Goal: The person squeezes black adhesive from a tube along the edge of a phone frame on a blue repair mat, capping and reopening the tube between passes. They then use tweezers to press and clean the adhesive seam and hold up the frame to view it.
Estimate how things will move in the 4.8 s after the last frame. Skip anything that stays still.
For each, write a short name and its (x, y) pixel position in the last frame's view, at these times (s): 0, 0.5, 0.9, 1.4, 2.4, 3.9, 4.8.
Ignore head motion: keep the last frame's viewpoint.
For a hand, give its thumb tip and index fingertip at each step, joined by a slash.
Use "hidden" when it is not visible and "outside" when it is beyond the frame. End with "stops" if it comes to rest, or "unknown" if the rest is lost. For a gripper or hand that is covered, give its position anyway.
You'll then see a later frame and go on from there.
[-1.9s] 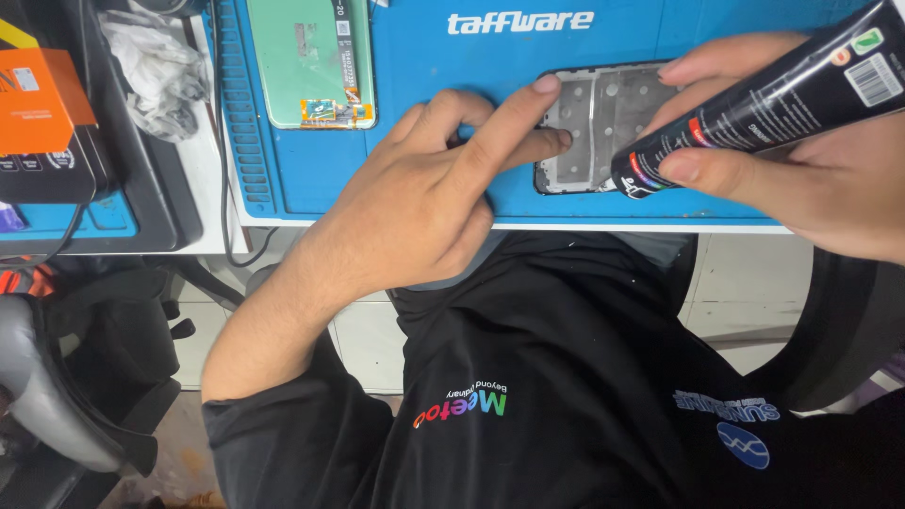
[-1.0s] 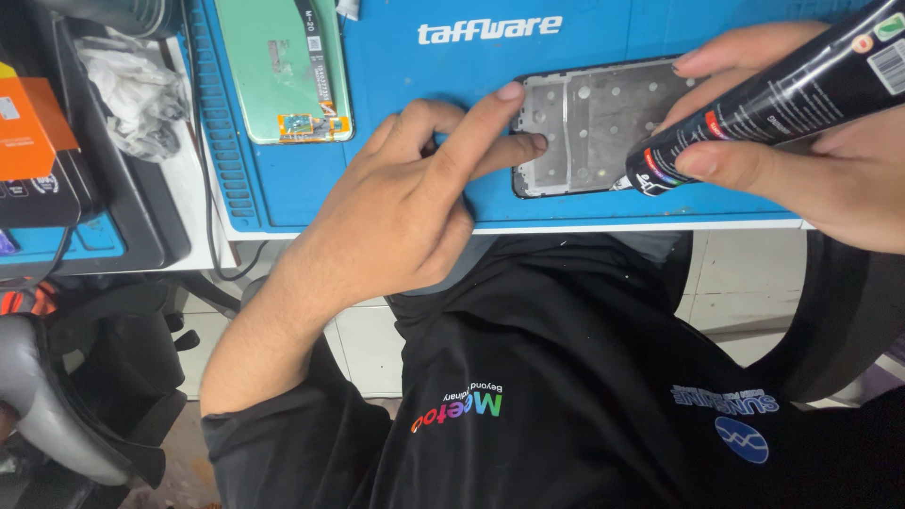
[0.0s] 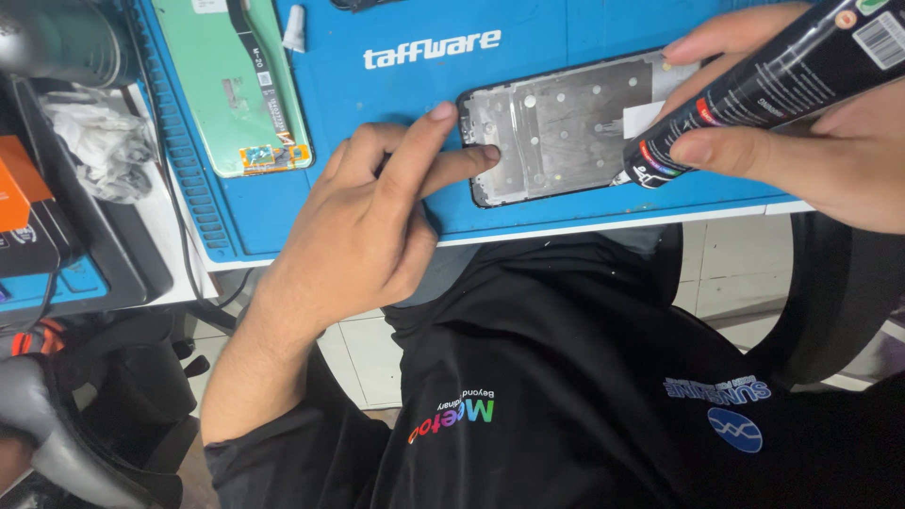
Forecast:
black adhesive tube: (778, 82) (865, 60) outside outside outside outside (817, 162)
gray metal phone frame: (587, 127) (587, 127) (587, 127) (587, 127) (583, 122) (536, 144) (532, 133)
left hand: (415, 207)/(439, 110) (452, 198)/(497, 82) (488, 192)/(545, 77) (511, 188)/(581, 68) (504, 258)/(552, 182) (423, 290)/(364, 189) (467, 257)/(472, 181)
right hand: (678, 149)/(669, 73) (755, 130)/(751, 33) (811, 123)/(805, 27) (857, 114)/(853, 26) outside (902, 301)/(853, 175) (717, 223)/(702, 175)

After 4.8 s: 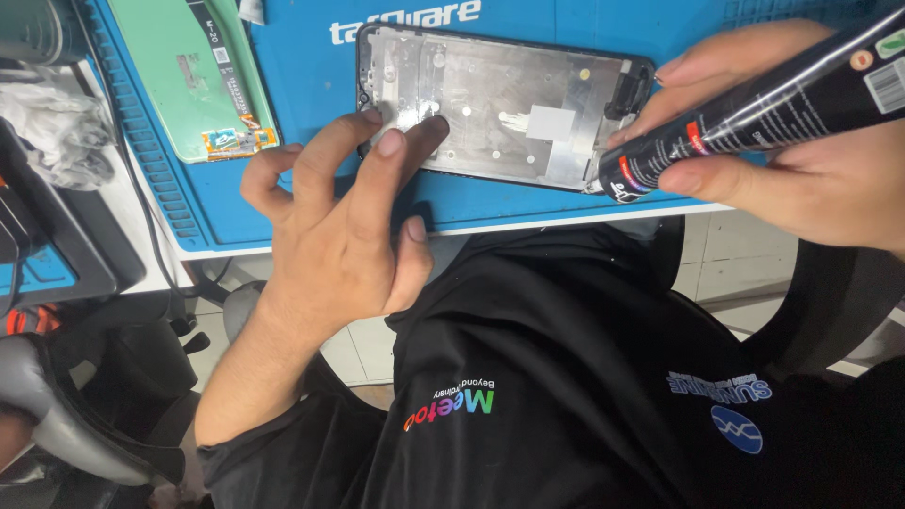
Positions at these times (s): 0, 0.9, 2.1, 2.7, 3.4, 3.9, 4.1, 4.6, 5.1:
black adhesive tube: (771, 110) (776, 103) (582, 407) (81, 304) (65, 266) (66, 263) (66, 262) (76, 265) (95, 266)
left hand: (409, 218)/(388, 130) (396, 216)/(381, 121) (372, 378)/(404, 294) outside outside outside outside/(0, 120) outside/(12, 120) outside/(22, 114)
right hand: (669, 181)/(653, 128) (681, 164)/(663, 63) (534, 397)/(517, 373) (446, 290)/(352, 181) (388, 281)/(312, 168) (400, 282)/(324, 170) (404, 286)/(325, 173) (426, 293)/(355, 176) (460, 298)/(392, 182)

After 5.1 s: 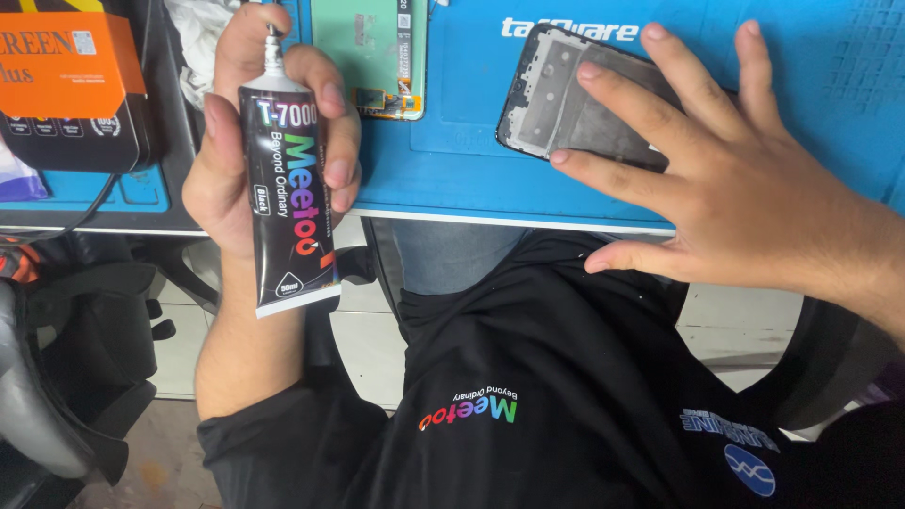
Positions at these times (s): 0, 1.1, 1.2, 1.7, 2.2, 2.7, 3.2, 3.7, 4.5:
black adhesive tube: (287, 191) (297, 191) (297, 191) (300, 191) (303, 193) (308, 194) (310, 196) (344, 199) (554, 266)
gray metal phone frame: (608, 109) (608, 109) (608, 109) (608, 109) (608, 109) (608, 109) (608, 109) (608, 109) (632, 126)
left hand: (197, 104)/(277, 36) (206, 107)/(276, 22) (205, 109)/(278, 24) (212, 107)/(276, 22) (215, 111)/(282, 46) (220, 111)/(282, 41) (225, 113)/(284, 52) (269, 122)/(318, 67) (579, 213)/(591, 135)
right hand: (599, 287)/(562, 171) (646, 292)/(612, 190) (651, 292)/(617, 191) (678, 292)/(647, 198) (695, 293)/(668, 205) (713, 297)/(690, 212) (726, 298)/(709, 219) (751, 294)/(743, 223) (755, 346)/outside

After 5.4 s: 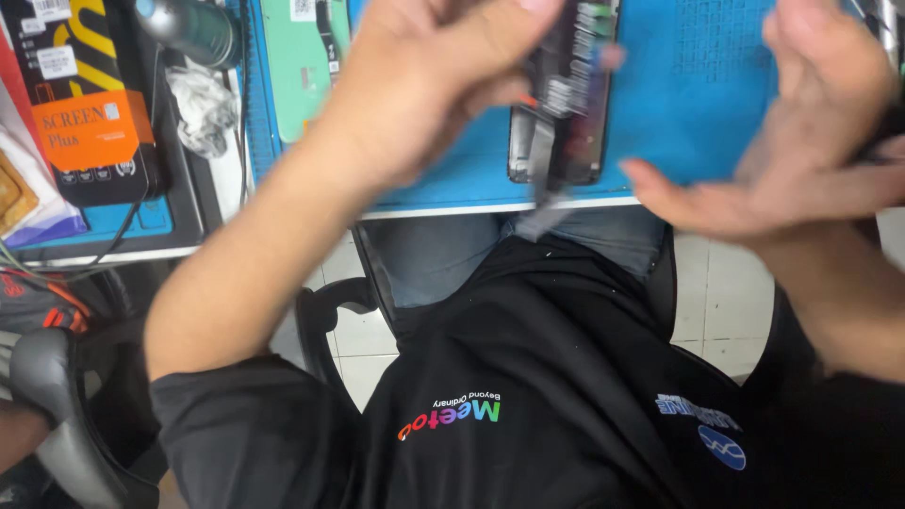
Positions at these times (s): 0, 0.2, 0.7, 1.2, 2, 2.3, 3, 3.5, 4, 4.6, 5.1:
black adhesive tube: (568, 88) (642, 114) (672, 97) (630, 118) (631, 116) (626, 107) (627, 100) (633, 98) (639, 92) (661, 102) (682, 105)
left hand: outside (569, 57)/(593, 50) (486, 192)/(469, 44) (483, 181)/(483, 47) (479, 176)/(482, 42) (478, 172)/(480, 41) (480, 170)/(483, 41) (480, 170)/(487, 47) (480, 167)/(483, 40) stops
right hand: (710, 111)/outside (686, 82)/outside (588, 154)/(581, 88) (560, 168)/(551, 87) (561, 161)/(555, 87) (557, 152)/(547, 70) (557, 150)/(547, 70) (563, 151)/(551, 68) (571, 140)/(557, 67) (591, 152)/(581, 75) (612, 152)/(597, 73)

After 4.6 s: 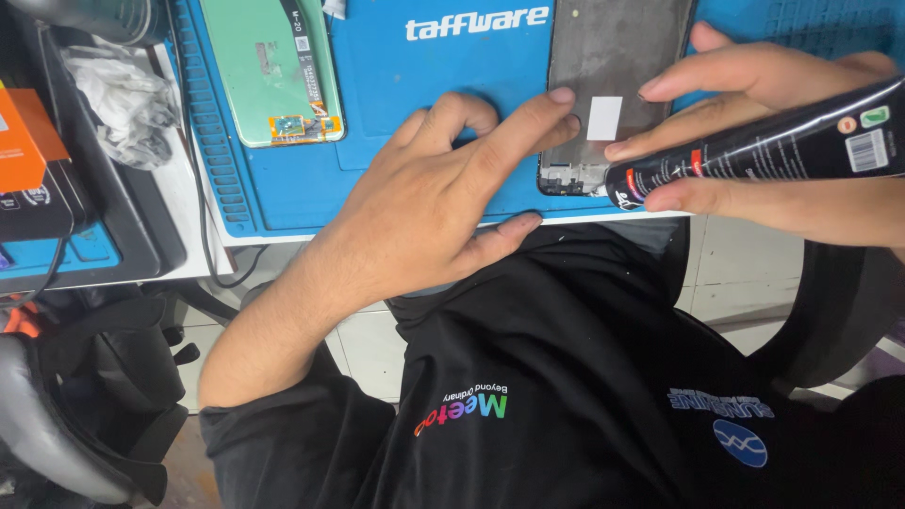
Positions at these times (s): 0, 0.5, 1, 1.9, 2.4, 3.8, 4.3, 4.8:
black adhesive tube: (766, 150) (788, 149) (814, 153) outside outside (175, 231) (157, 259) (166, 258)
left hand: (529, 225)/(562, 94) (532, 225)/(569, 90) (539, 224)/(577, 90) (607, 239)/(665, 134) (706, 330)/(754, 269) (64, 197)/(68, 118) (80, 211)/(58, 131) (84, 208)/(64, 131)
right hand: (660, 196)/(658, 100) (682, 191)/(676, 92) (701, 199)/(684, 122) (777, 169)/(789, 96) outside (589, 286)/(565, 188) (573, 286)/(542, 182) (582, 289)/(555, 189)

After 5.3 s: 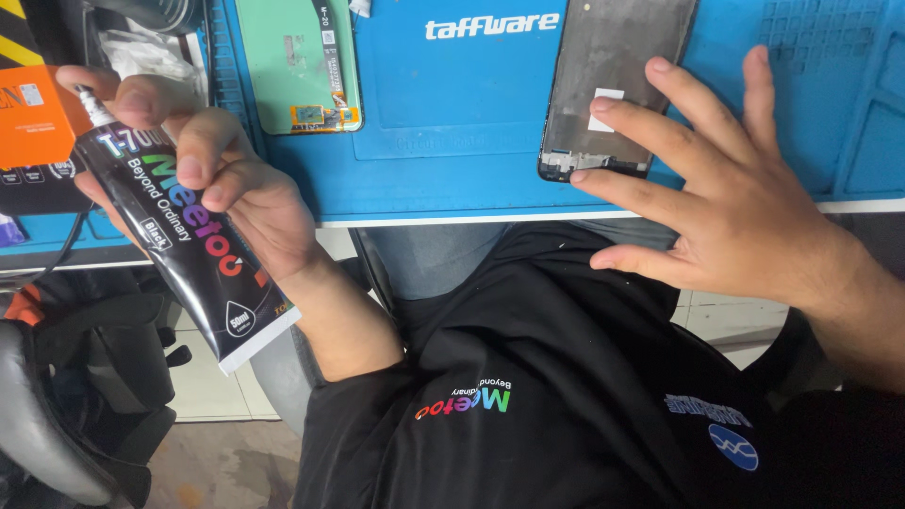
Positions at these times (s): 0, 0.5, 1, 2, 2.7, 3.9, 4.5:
black adhesive tube: (184, 233) (189, 234) (197, 234) (224, 224) (367, 290) (707, 96) (709, 99)
gray metal phone frame: (617, 66) (617, 66) (617, 66) (619, 78) (650, 116) stops
left hand: (100, 175)/(99, 107) (116, 180)/(107, 114) (125, 179)/(113, 114) (116, 176)/(125, 88) (258, 305)/(198, 164) (527, 208)/(542, 62) (520, 205)/(549, 70)
right hand: (599, 275)/(580, 185) (622, 272)/(615, 188) (648, 274)/(648, 194) outside/(520, 94) (689, 242)/(741, 63) (624, 153)/(619, 50) (622, 157)/(605, 67)

